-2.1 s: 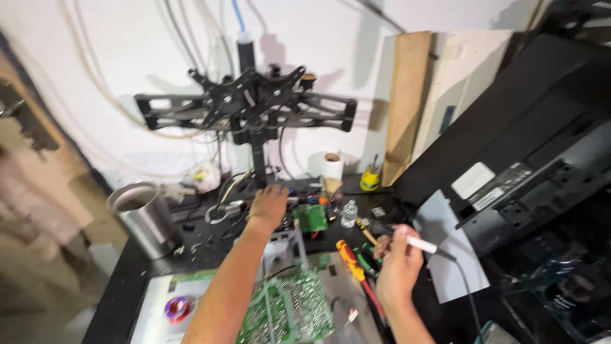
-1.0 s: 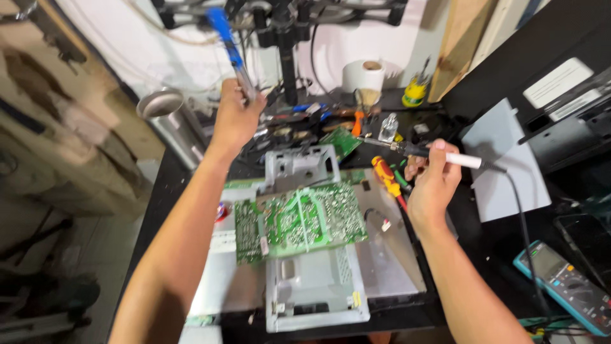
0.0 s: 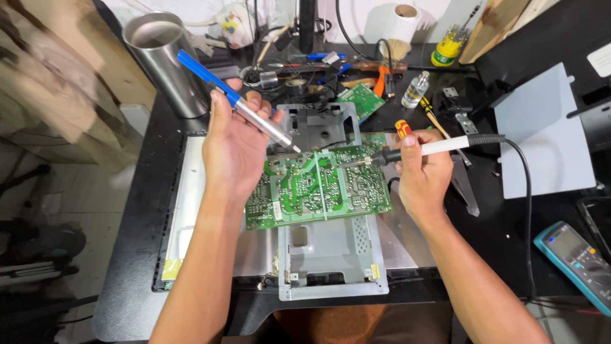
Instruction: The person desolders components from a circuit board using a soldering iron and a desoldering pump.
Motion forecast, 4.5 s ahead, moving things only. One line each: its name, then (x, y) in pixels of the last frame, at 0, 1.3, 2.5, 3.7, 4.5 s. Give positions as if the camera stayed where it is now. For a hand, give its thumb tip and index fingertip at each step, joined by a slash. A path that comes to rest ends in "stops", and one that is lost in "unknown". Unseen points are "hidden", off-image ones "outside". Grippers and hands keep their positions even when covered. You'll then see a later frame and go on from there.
blue and silver desoldering pump: (239, 101) (240, 117) (76, 122) (230, 127) (259, 129)
left hand: (213, 93)/(237, 81) (205, 99)/(227, 108) (69, 115)/(78, 103) (210, 116)/(224, 125) (253, 119)/(255, 106)
right hand: (408, 138)/(406, 145) (413, 142)/(409, 148) (426, 139)/(413, 161) (410, 146)/(405, 152) (409, 148)/(405, 154)

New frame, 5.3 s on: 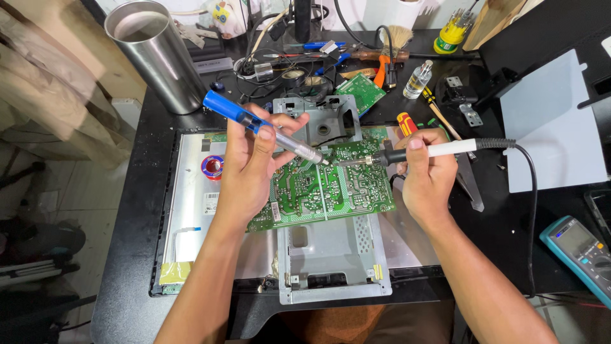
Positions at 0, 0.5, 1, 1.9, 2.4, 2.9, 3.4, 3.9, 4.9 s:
blue and silver desoldering pump: (265, 130) (267, 136) (269, 139) (181, 133) (69, 146) (69, 147) (62, 140) (64, 149) (72, 152)
white and black soldering iron: (411, 154) (410, 153) (409, 154) (414, 150) (418, 145) (421, 142) (421, 142) (414, 145) (416, 149)
left hand: (268, 126)/(268, 120) (269, 134)/(267, 125) (272, 139)/(272, 131) (76, 143)/(172, 148) (39, 136)/(56, 128) (45, 139)/(56, 127) (37, 133)/(46, 113) (44, 142)/(53, 132) (49, 145)/(58, 136)
right hand: (414, 140)/(410, 145) (414, 140)/(410, 146) (413, 141)/(410, 146) (423, 136)/(420, 141) (435, 137)/(425, 146) (442, 136)/(423, 153) (442, 137)/(423, 154) (437, 136)/(415, 157) (429, 131)/(416, 159)

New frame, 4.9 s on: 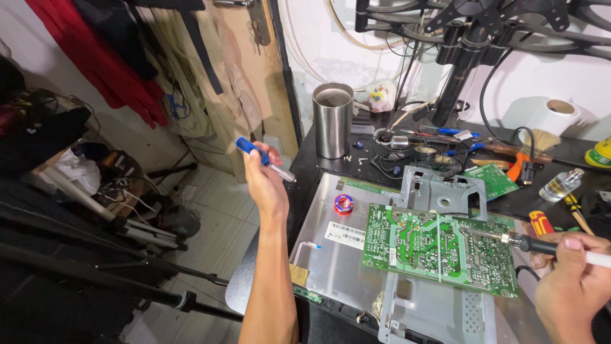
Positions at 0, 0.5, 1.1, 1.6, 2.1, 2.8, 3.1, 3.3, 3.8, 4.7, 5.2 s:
blue and silver desoldering pump: (266, 161) (264, 152) (260, 159) (307, 158) (400, 187) (408, 192) (406, 193) (407, 195) (412, 199) (420, 207) (338, 161)
white and black soldering iron: (549, 248) (550, 248) (550, 248) (554, 255) (549, 255) (544, 255) (545, 252) (545, 252) (544, 253) (545, 252) (572, 255)
left hand: (257, 152)/(264, 149) (268, 145)/(271, 141) (255, 151)/(269, 155) (302, 152)/(300, 140) (403, 191)/(398, 175) (414, 195)/(408, 183) (412, 195)/(407, 183) (412, 197)/(407, 184) (417, 204)/(413, 188) (430, 215)/(424, 201) (309, 157)/(337, 155)
right hand: (570, 235)/(547, 260) (574, 240)/(558, 255) (574, 238)/(556, 254) (564, 241)/(556, 245) (558, 242)/(552, 248) (554, 244)/(546, 248) (555, 242)/(546, 246) (557, 240)/(547, 245) (557, 241)/(546, 246) (557, 241)/(546, 245) (589, 243)/(577, 248)

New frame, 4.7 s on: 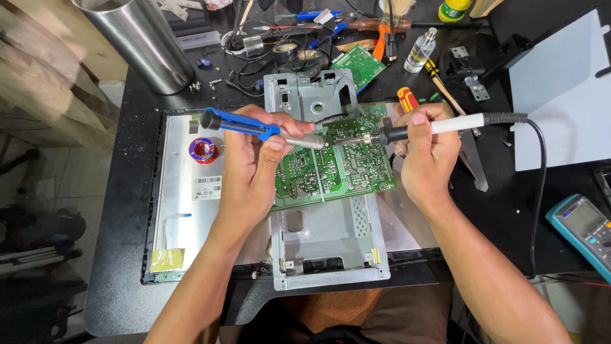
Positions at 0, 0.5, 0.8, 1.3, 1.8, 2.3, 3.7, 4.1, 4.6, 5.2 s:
blue and silver desoldering pump: (267, 131) (131, 104) (43, 137) (40, 135) (22, 145) (26, 145) (256, 131) (242, 127) (252, 133) (261, 139)
white and black soldering iron: (411, 131) (434, 125) (430, 126) (411, 120) (415, 120) (420, 121) (412, 141) stops
left hand: (279, 138)/(273, 121) (73, 114)/(126, 94) outside/(29, 137) (13, 128)/(40, 123) outside/(22, 138) outside/(19, 137) (270, 137)/(255, 116) (238, 124)/(229, 104) (258, 136)/(249, 117) (272, 145)/(261, 128)
right hand: (418, 116)/(412, 122) (446, 107)/(438, 116) (440, 105)/(434, 117) (426, 118)/(421, 129) (430, 117)/(423, 130) (435, 117)/(427, 131) (420, 125)/(415, 131) stops

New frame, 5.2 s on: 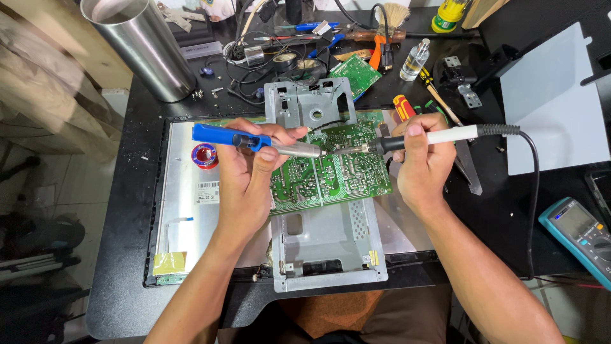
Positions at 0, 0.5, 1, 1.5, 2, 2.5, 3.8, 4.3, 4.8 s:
blue and silver desoldering pump: (261, 142) (263, 144) (264, 145) (266, 145) (273, 148) (163, 118) (60, 135) (203, 134) (237, 143)
white and black soldering iron: (407, 141) (407, 142) (407, 141) (408, 141) (407, 140) (424, 135) (423, 135) (414, 143) (412, 145)
left hand: (271, 148)/(260, 132) (274, 149)/(263, 132) (276, 149)/(265, 135) (278, 151)/(267, 135) (286, 153)/(276, 139) (159, 120)/(155, 94) (53, 126)/(50, 117) (194, 134)/(195, 116) (241, 150)/(239, 129)
right hand: (414, 126)/(408, 132) (414, 125)/(409, 132) (415, 125)/(409, 131) (415, 126)/(409, 132) (414, 125)/(409, 131) (433, 118)/(428, 127) (431, 113)/(426, 128) (421, 127)/(415, 133) (419, 129)/(415, 135)

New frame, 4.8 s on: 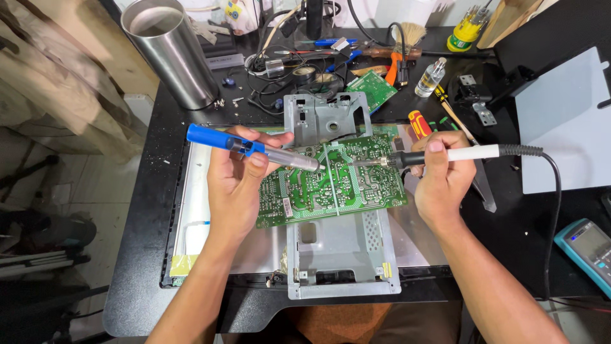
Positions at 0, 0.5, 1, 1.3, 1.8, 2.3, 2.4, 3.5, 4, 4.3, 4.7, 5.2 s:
blue and silver desoldering pump: (256, 149) (274, 155) (282, 156) (280, 156) (285, 161) (286, 162) (288, 162) (291, 163) (156, 128) (77, 153) (62, 152) (75, 147)
white and black soldering iron: (427, 158) (427, 158) (424, 159) (423, 160) (424, 159) (423, 158) (424, 158) (426, 156) (439, 152) (431, 145) (439, 140) (431, 148)
left hand: (260, 156)/(258, 136) (281, 164)/(275, 145) (293, 164)/(284, 145) (291, 164)/(282, 146) (296, 168)/(288, 150) (298, 170)/(290, 152) (299, 171)/(291, 153) (306, 169)/(299, 155) (137, 130)/(153, 106) (45, 162)/(97, 146) (27, 152)/(77, 149) (74, 146)/(87, 143)
right hand: (435, 142)/(430, 148) (436, 144)/(429, 151) (432, 146)/(427, 152) (433, 147)/(425, 153) (433, 145)/(426, 150) (432, 142)/(425, 149) (432, 142)/(425, 150) (434, 139)/(427, 148) (451, 134)/(444, 142) (444, 127)/(437, 141) (458, 129)/(440, 148) (456, 134)/(444, 151)

